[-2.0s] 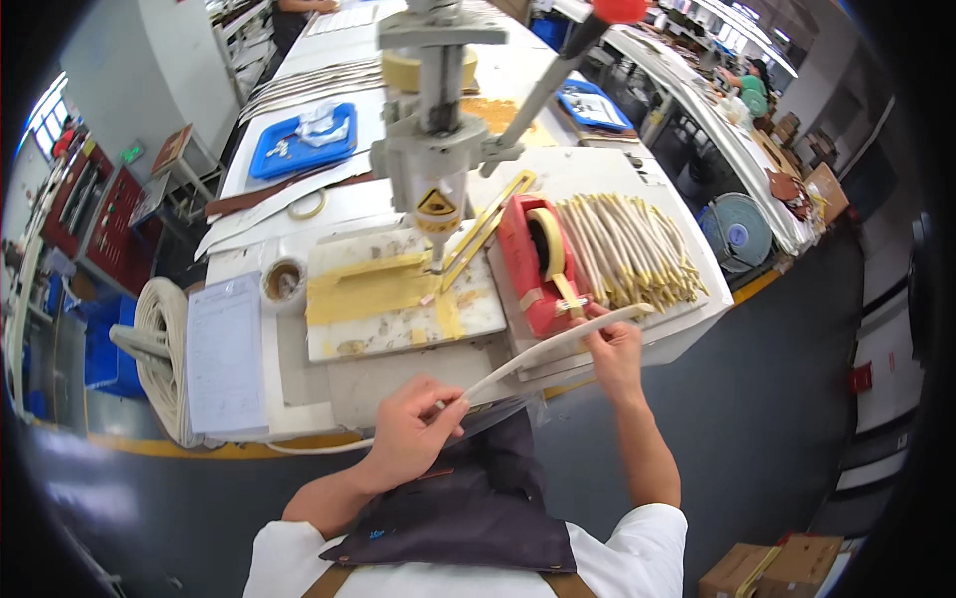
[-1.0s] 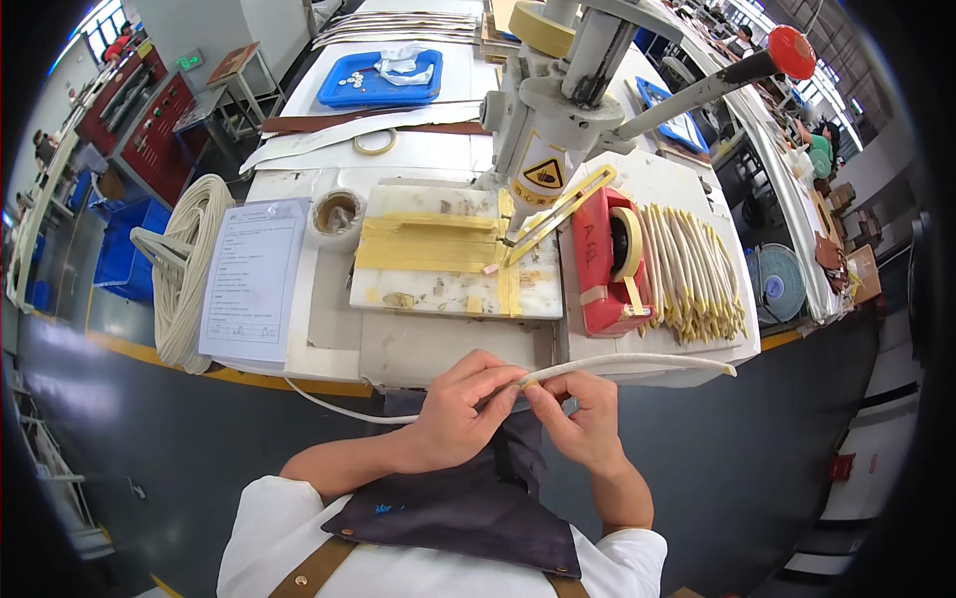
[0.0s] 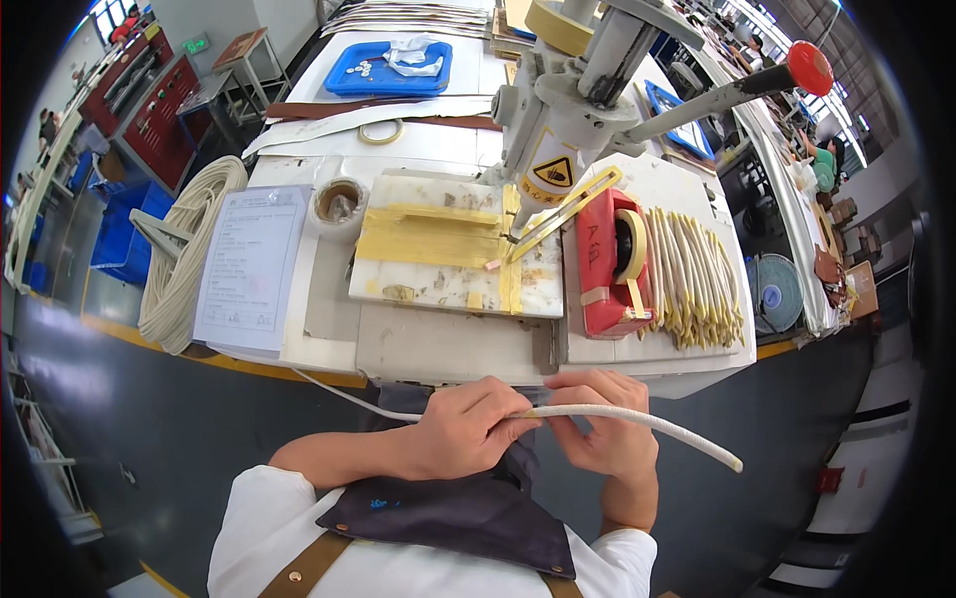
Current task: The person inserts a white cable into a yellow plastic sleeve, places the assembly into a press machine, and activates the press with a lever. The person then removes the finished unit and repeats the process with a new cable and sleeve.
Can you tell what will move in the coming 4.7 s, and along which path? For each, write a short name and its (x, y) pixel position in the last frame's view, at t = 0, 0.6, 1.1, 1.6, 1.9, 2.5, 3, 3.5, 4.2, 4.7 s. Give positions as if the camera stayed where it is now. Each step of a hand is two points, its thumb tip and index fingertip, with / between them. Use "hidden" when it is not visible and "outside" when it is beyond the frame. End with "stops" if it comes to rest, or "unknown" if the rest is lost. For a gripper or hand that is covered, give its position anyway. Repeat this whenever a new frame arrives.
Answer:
long white cord: (560, 410) (568, 416) (560, 413) (549, 415) (556, 426) (565, 405) (551, 399) (515, 355) (486, 281) (486, 263)
strip of yellow masking tape: (530, 409) (538, 432) (528, 421) (514, 410) (525, 437) (527, 406) (513, 423) (510, 354) (504, 271) (505, 254)
left hand: (537, 419)/(528, 407) (530, 449)/(524, 471) (498, 422)/(509, 394) (496, 426)/(499, 409) (512, 437)/(508, 459) (514, 421)/(510, 412) (503, 413)/(501, 440) (477, 386)/(473, 377) (435, 306)/(445, 290) (441, 285)/(456, 267)
right hand: (554, 412)/(560, 405) (535, 421)/(554, 367) (547, 437)/(537, 404) (521, 413)/(518, 399) (527, 434)/(523, 425) (522, 422)/(522, 405) (534, 428)/(521, 428) (534, 335)/(516, 340) (534, 248)/(553, 223) (535, 228)/(560, 207)

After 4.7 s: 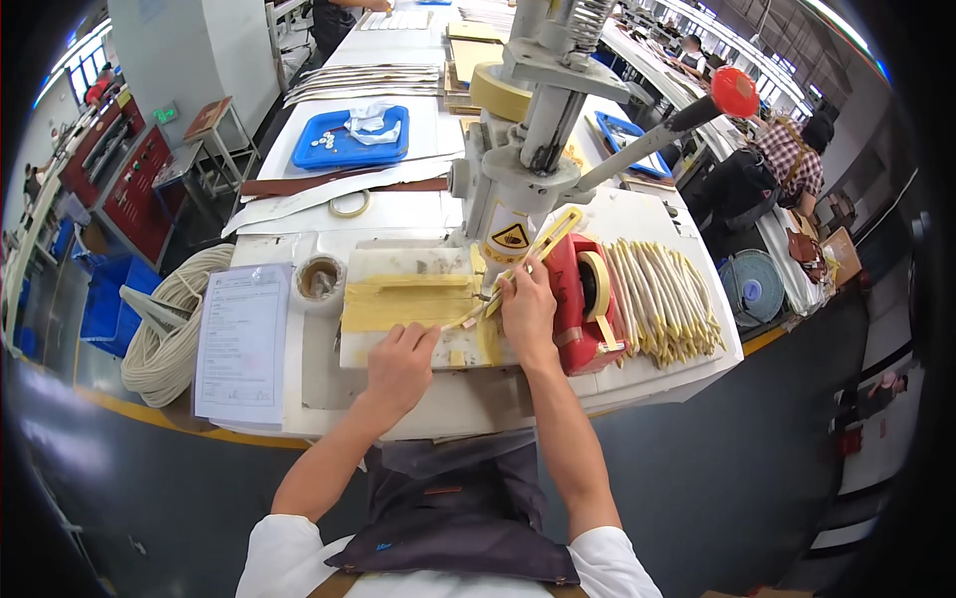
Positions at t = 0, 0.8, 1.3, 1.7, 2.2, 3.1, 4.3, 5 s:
long white cord: (463, 320) (468, 320) (471, 317) (470, 318) (471, 319) (479, 318) (449, 303) (435, 297)
press lever with red knob: (654, 139) (654, 139) (654, 139) (654, 139) (654, 139) (654, 139) (639, 159) (653, 139)
left hand: (424, 347)/(436, 328) (436, 352)/(449, 328) (444, 346)/(458, 327) (446, 349)/(464, 324) (445, 343)/(464, 326) (451, 345)/(469, 326) (433, 325)/(438, 311) (453, 324)/(453, 313)
right hand: (505, 280)/(526, 256) (507, 286)/(518, 280) (506, 286)/(518, 277) (506, 287)/(518, 283) (508, 286)/(516, 278) (509, 287)/(518, 281) (776, 119)/(723, 96) (510, 314)/(500, 291)

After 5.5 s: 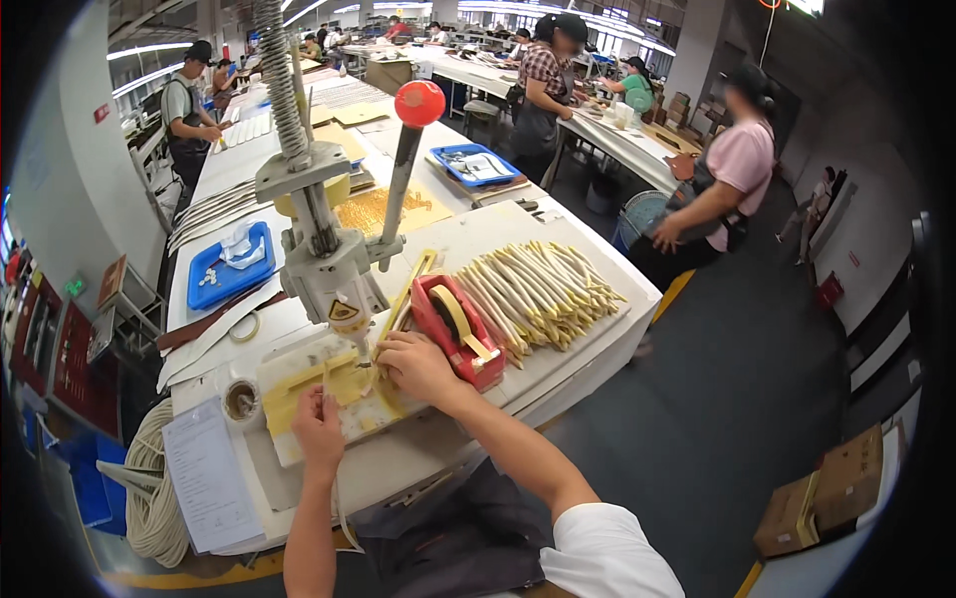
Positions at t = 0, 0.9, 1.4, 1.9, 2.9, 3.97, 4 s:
long white cord: (326, 381) (367, 494) (366, 508) (385, 519) (366, 508) (315, 452) (309, 445)
short white cord piece with taped tip: (396, 311) (421, 431) (410, 444) (406, 436) (496, 394) hidden hidden
left hand: (330, 394)/(324, 387) (400, 495)/(416, 485) (410, 514)/(411, 493) (430, 523)/(426, 502) (399, 513)/(391, 482) (289, 482)/(286, 476) (277, 474)/(273, 468)
right hand: (389, 369)/(381, 361) (412, 364)/(398, 365) (405, 368)/(407, 372) (401, 369)/(390, 370) (492, 375)/(478, 345) (383, 426)/(383, 417) (377, 420)/(379, 411)

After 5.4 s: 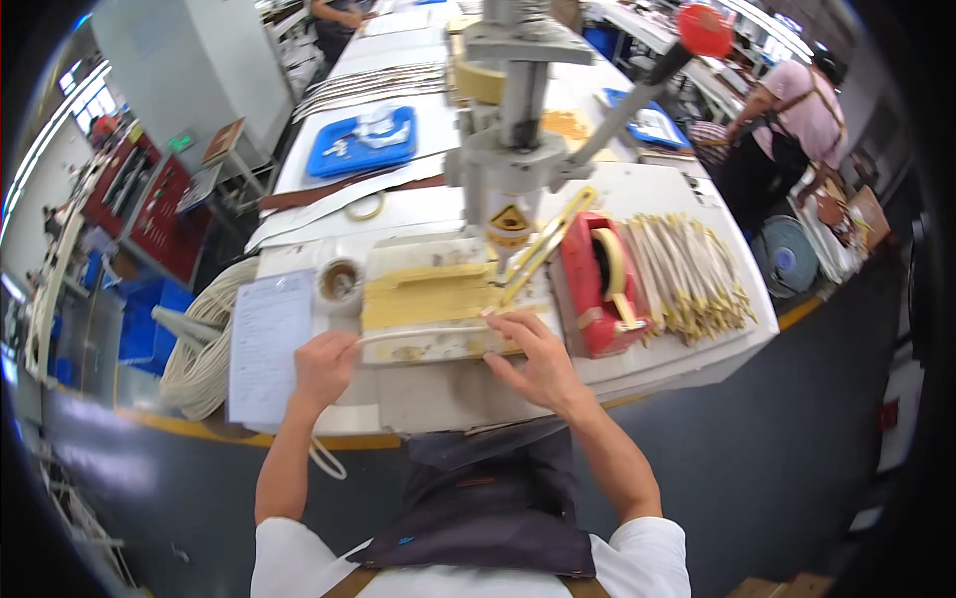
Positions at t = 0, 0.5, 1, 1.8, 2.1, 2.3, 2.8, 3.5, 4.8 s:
long white cord: (411, 332) (509, 400) (528, 369) (553, 395) (548, 402) (547, 404) (561, 428) (584, 460) (573, 451)
strip of yellow masking tape: hidden (623, 308) (631, 335) (528, 426) (520, 423) (517, 423) (527, 444) (555, 455) (535, 455)
left hand: (352, 344)/(354, 342) (458, 447)/(468, 445) (479, 416)/(490, 414) (508, 426)/(517, 415) (507, 432)/(517, 417) (511, 434)/(515, 417) (517, 445)/(520, 452) (539, 472)/(549, 484) (522, 457)/(524, 485)
right hand: (497, 352)/(498, 328) (627, 310)/(626, 322) (643, 343)/(629, 348) (525, 436)/(540, 433) (520, 434)/(534, 432) (517, 431)/(532, 429) (544, 436)/(546, 433) (531, 446)/(574, 360) (540, 441)/(535, 436)

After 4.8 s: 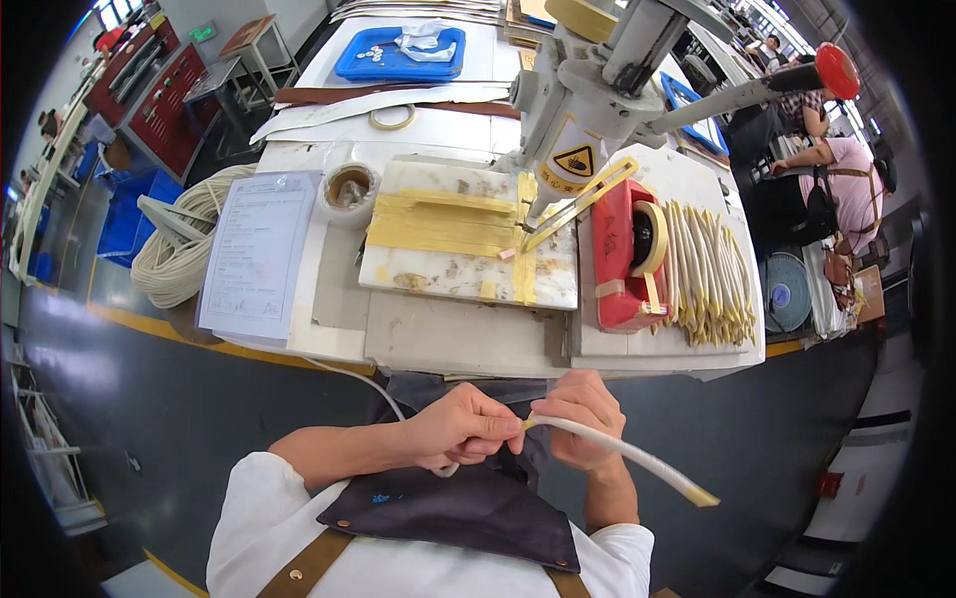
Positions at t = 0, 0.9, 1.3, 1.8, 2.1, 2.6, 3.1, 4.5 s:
long white cord: (571, 426) (561, 400) (572, 425) (501, 319) (491, 295) (498, 281) (500, 262) (496, 258)
strip of yellow masking tape: (530, 422) (530, 412) (525, 441) (515, 313) (507, 286) (506, 276) (515, 253) (513, 248)
left hand: (517, 421)/(512, 452) (515, 410)/(505, 445) (515, 424)/(508, 463) (438, 352)/(446, 338) (438, 331)/(435, 309) (430, 339)/(433, 325) (450, 293)/(451, 286) (457, 282)/(469, 266)
right hand: (536, 406)/(537, 401) (528, 424)/(520, 411) (547, 461)/(539, 453) (569, 288)/(561, 265) (545, 262)/(561, 236) (543, 242)/(554, 213) (550, 228)/(588, 201) (548, 228)/(561, 221)

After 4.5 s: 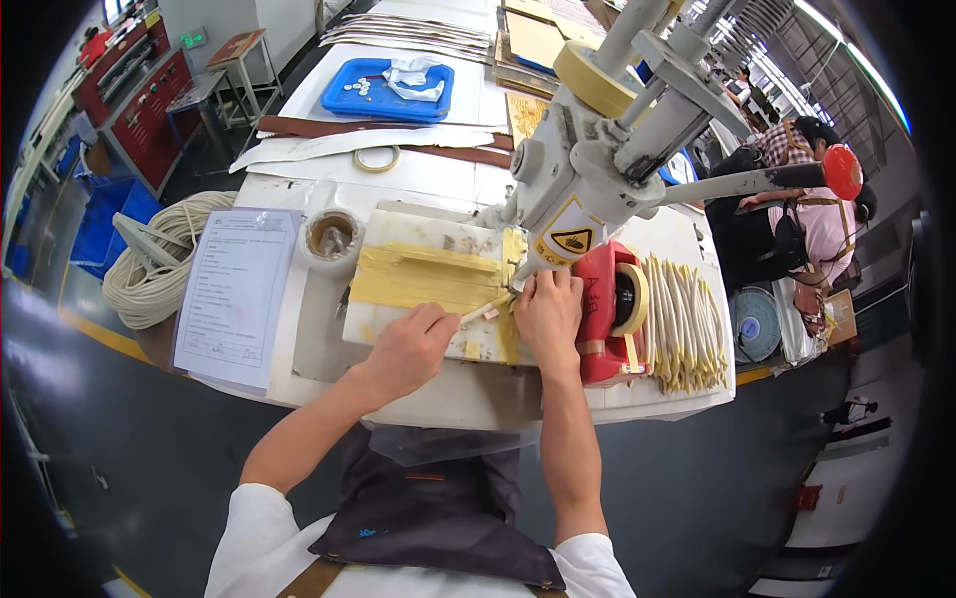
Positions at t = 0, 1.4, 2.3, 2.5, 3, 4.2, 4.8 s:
long white cord: (478, 312) (483, 309) (482, 313) (478, 310) (449, 290) (443, 331) (387, 342)
short white cord piece with taped tips: hidden hidden hidden hidden (561, 262) (561, 259) (443, 443)
press lever with red knob: (747, 182) (747, 182) (664, 305) (690, 288) (741, 178) (729, 173) (729, 173)
left hand: (440, 337)/(452, 322) (445, 338)/(464, 324) (444, 345)/(466, 326) (438, 335)/(460, 318) (442, 313)/(441, 296) (468, 356)/(463, 332) (442, 368)/(441, 375)
right hand: (529, 282)/(541, 275) (527, 287)/(534, 280) (710, 443)/(686, 449) (761, 433)/(735, 418) (838, 168)/(797, 138) (528, 309)/(526, 296) (450, 436)/(438, 405)

